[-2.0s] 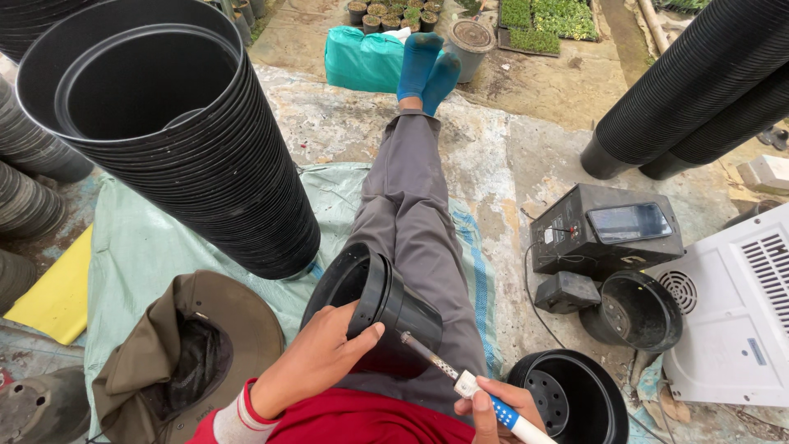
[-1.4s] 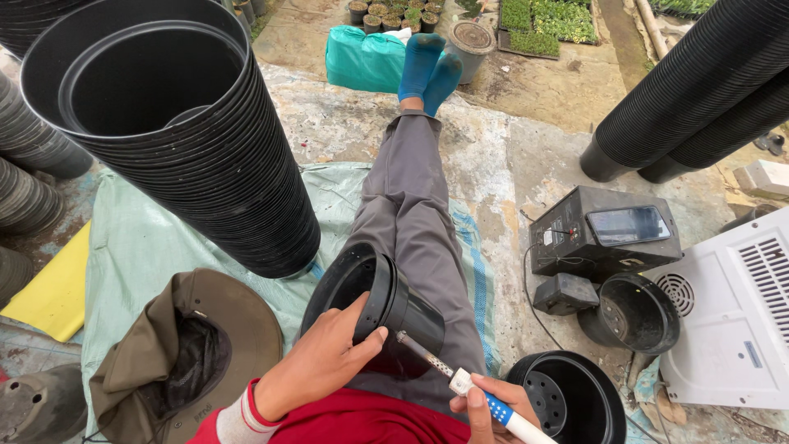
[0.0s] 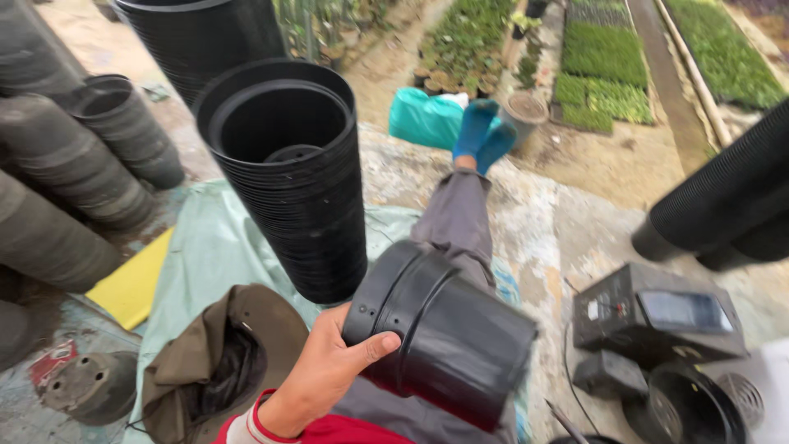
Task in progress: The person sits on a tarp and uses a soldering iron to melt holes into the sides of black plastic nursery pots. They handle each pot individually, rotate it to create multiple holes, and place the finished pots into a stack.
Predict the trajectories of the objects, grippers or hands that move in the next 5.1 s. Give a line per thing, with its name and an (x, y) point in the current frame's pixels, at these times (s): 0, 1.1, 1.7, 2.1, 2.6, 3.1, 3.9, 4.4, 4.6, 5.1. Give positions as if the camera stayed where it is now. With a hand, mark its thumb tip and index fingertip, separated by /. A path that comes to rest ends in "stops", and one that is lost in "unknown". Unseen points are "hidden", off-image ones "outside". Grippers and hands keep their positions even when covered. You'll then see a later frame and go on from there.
black plastic pot with holes in its rim: (401, 314) (457, 249) outside (559, 443) outside outside outside outside outside (454, 382)
black plastic nursery pot: (462, 345) (265, 116) stops
black plastic nursery pot: outside outside hidden hidden hidden outside outside outside outside (506, 427)
short stack of black plastic pots: (589, 440) (589, 440) (589, 440) outside outside outside outside outside stops
left hand: (395, 333)/(396, 323) (460, 358)/(458, 325) outside outside outside outside (541, 431)/outside outside outside (455, 411)/(454, 409)

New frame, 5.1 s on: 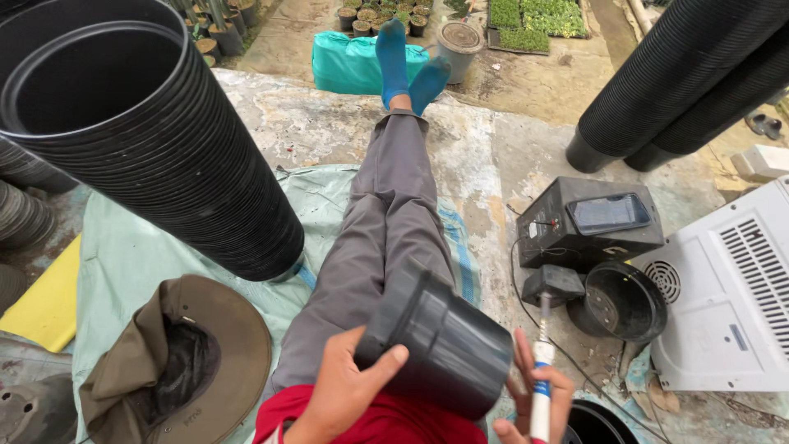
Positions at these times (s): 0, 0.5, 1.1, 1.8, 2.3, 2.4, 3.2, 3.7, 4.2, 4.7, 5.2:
soldering iron with white and blue handle: (542, 364) (504, 331) (568, 369) (484, 402) (477, 400) (477, 398) (470, 404) (506, 403) (494, 306) (493, 314) (491, 325)
black plastic pot with holes in its rim: (401, 323) (392, 328) (364, 305) (363, 308) (365, 310) (365, 309) (365, 311) (369, 312) (366, 341) (361, 327) (362, 318)
black plastic nursery pot: (454, 352) (450, 345) (419, 314) (418, 321) (420, 320) (421, 319) (422, 320) (432, 319) (424, 333) (420, 325) (420, 327)
left hand: (404, 349)/(405, 347) (408, 385)/(404, 355) (392, 341)/(384, 311) (372, 335)/(370, 330) (374, 336)/(376, 328) (374, 337)/(376, 328) (381, 345)/(377, 336) (386, 351)/(383, 338) (376, 413)/(377, 396) (367, 368)/(385, 334) (382, 331)/(380, 331)
right hand: (496, 411)/(532, 371) (468, 388)/(500, 337) (581, 362)/(555, 386) (500, 410)/(509, 404) (490, 399)/(497, 396) (488, 400)/(496, 396) (481, 415)/(476, 411) (531, 374)/(533, 358) (502, 315)/(502, 299) (502, 326)/(503, 309) (505, 338)/(502, 321)

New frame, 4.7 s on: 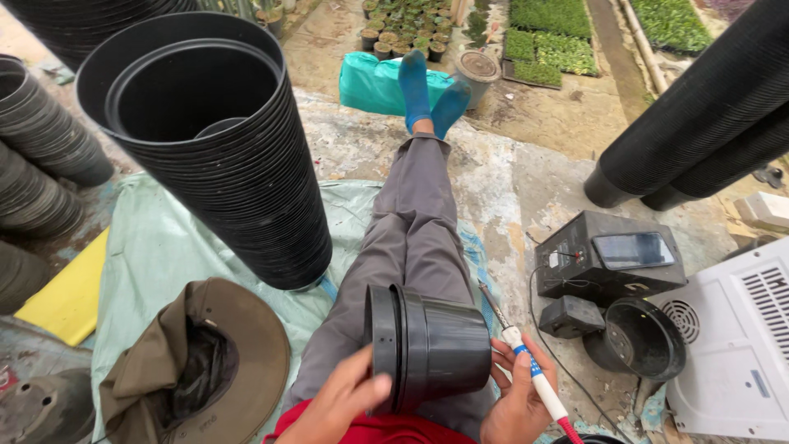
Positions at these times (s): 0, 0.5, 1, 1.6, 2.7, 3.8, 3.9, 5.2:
soldering iron with white and blue handle: (517, 343) (515, 353) (546, 405) (506, 437) (514, 422) (490, 330) (490, 331) outside
black plastic pot with holes in its rim: (386, 345) (387, 336) (387, 350) (389, 352) (397, 346) (373, 343) (373, 347) (367, 355)
black plastic nursery pot: (444, 348) (443, 349) (447, 361) (449, 362) (459, 353) (431, 344) (431, 347) (428, 349)
left hand: (396, 387)/(413, 354) (411, 351)/(407, 350) (403, 372)/(394, 393) (405, 376)/(391, 405) (417, 382)/(412, 388) (418, 383)/(416, 337) (417, 389)/(415, 341) (401, 393)/(404, 379)
right hand: (525, 355)/(526, 338) (529, 367)/(525, 350) (571, 405)/(568, 390) (529, 434)/(523, 419) (525, 402)/(527, 388) (489, 346)/(494, 325) (487, 348)/(491, 326) (495, 416)/(472, 428)

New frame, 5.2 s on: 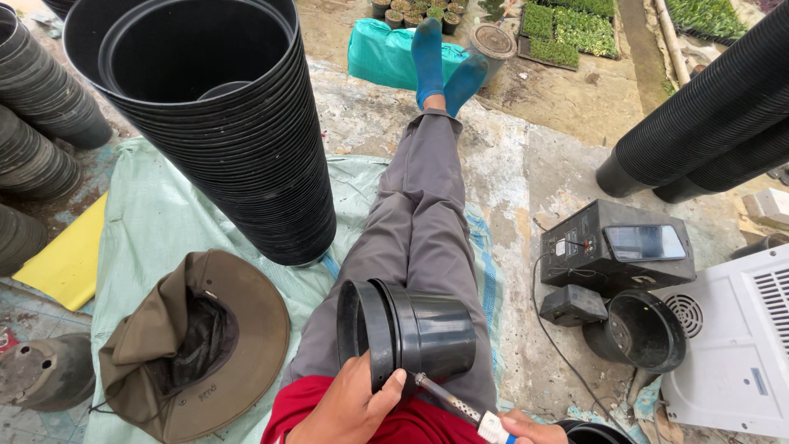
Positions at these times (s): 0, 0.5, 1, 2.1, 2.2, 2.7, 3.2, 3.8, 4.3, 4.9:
soldering iron with white and blue handle: (491, 427) (477, 419) (583, 382) hidden hidden outside outside outside outside outside
black plastic pot with holes in its rim: (367, 335) (369, 340) (380, 324) outside outside (451, 150) outside (528, 401) (538, 390) (541, 392)
black plastic nursery pot: (429, 333) (430, 333) (444, 327) outside outside (496, 95) hidden hidden hidden hidden
short stack of black plastic pots: (597, 435) (597, 435) (597, 435) (597, 435) (597, 435) (597, 435) (597, 435) outside outside (592, 443)
left hand: (401, 375)/(403, 361) (391, 404)/(407, 351) (397, 396)/(400, 361) (163, 183)/(101, 135) (145, 77)/(85, 7) (435, 297)/(487, 257) outside outside/(537, 440) (557, 417)/(541, 428) (569, 431)/(549, 439)
right hand: (491, 400)/(467, 409) (481, 412)/(473, 397) (607, 393)/(609, 371) unknown

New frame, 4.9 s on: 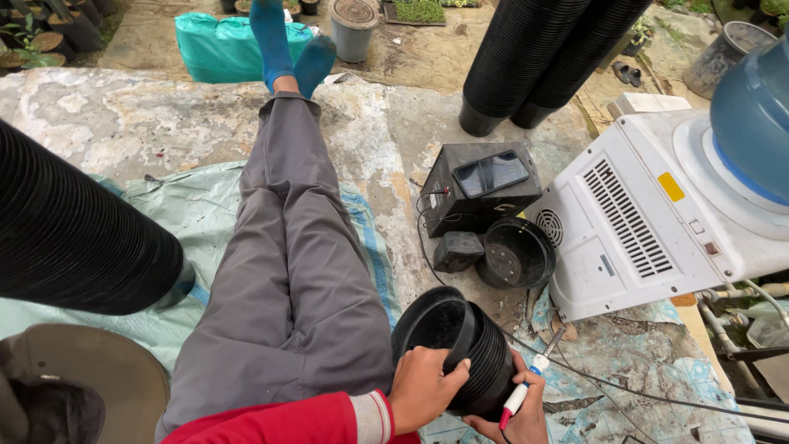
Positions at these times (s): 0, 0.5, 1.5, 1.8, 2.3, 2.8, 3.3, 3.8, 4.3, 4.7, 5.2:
soldering iron with white and blue handle: (535, 370) (541, 377) (552, 392) (592, 410) (444, 314) (403, 288) (395, 305) (413, 293) (455, 306) (459, 330) (427, 378)
black plastic pot with holes in its rim: (438, 335) (441, 316) (426, 319) (386, 303) (306, 315) (273, 320) (245, 331) (274, 341) (251, 329) (237, 336) (243, 343)
black plastic nursery pot: hidden hidden (480, 361) (448, 345) (348, 335) (281, 331) (257, 349) (299, 335) (285, 324) (267, 330) (273, 331)
short stack of black plastic pots: (483, 364) (506, 359) (509, 359) (489, 338) stops
left hand: (467, 360)/(455, 374) (464, 353)/(444, 366) (458, 358)/(437, 370) (391, 323)/(391, 337) (320, 344)/(323, 350) (301, 372)/(299, 352) (264, 360)/(270, 329) (321, 391)/(311, 340) (297, 384)/(287, 358) (258, 360)/(264, 354) (273, 372)/(273, 366)
right hand: (458, 407)/(512, 368) (543, 386)/(561, 367) (513, 383)/(538, 391) (561, 373)/(582, 376) (395, 359)/(434, 323) (358, 354)/(399, 307) (331, 392)/(376, 337) (367, 347)/(408, 321) (477, 346)/(474, 309) (484, 335)/(489, 316) (463, 359)/(459, 352)

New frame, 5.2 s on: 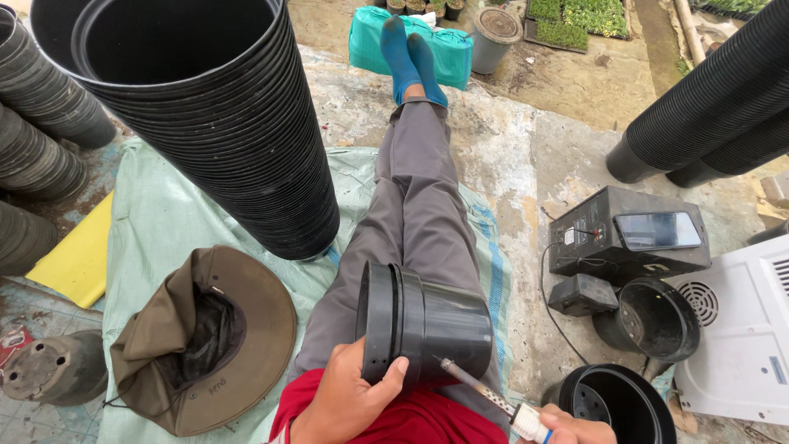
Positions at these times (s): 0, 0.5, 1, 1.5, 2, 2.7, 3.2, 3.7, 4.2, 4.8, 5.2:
soldering iron with white and blue handle: (526, 422) (504, 413) (489, 405) (472, 406) (455, 408) (534, 298) (499, 323) (555, 385) (509, 432) (488, 440) (479, 436)
black plastic pot with holes in its rim: (380, 323) (362, 314) (362, 314) (357, 316) (357, 325) (389, 312) (362, 323) (377, 331) (377, 334) (378, 339) (381, 341)
black plastic nursery pot: (444, 331) (422, 310) (422, 310) (419, 310) (419, 317) (455, 318) (430, 327) (444, 333) (447, 336) stops
left hand: (401, 360)/(399, 354) (395, 353)/(389, 346) (395, 353)/(393, 345) (390, 357)/(393, 347) (382, 382)/(394, 351) (396, 384)/(404, 351) (397, 342)/(403, 327) (407, 378)/(412, 362) (404, 375)/(401, 385) (405, 391)/(410, 380) (409, 407)/(414, 389)
right hand: (577, 419)/(569, 409) (533, 413)/(532, 409) (513, 402)/(509, 401) (487, 400)/(495, 401) (459, 398)/(473, 403) (518, 315)/(532, 290) (466, 345)/(501, 313) (590, 400)/(574, 390) (542, 430)/(544, 428) outside/(508, 439) (489, 443)/outside

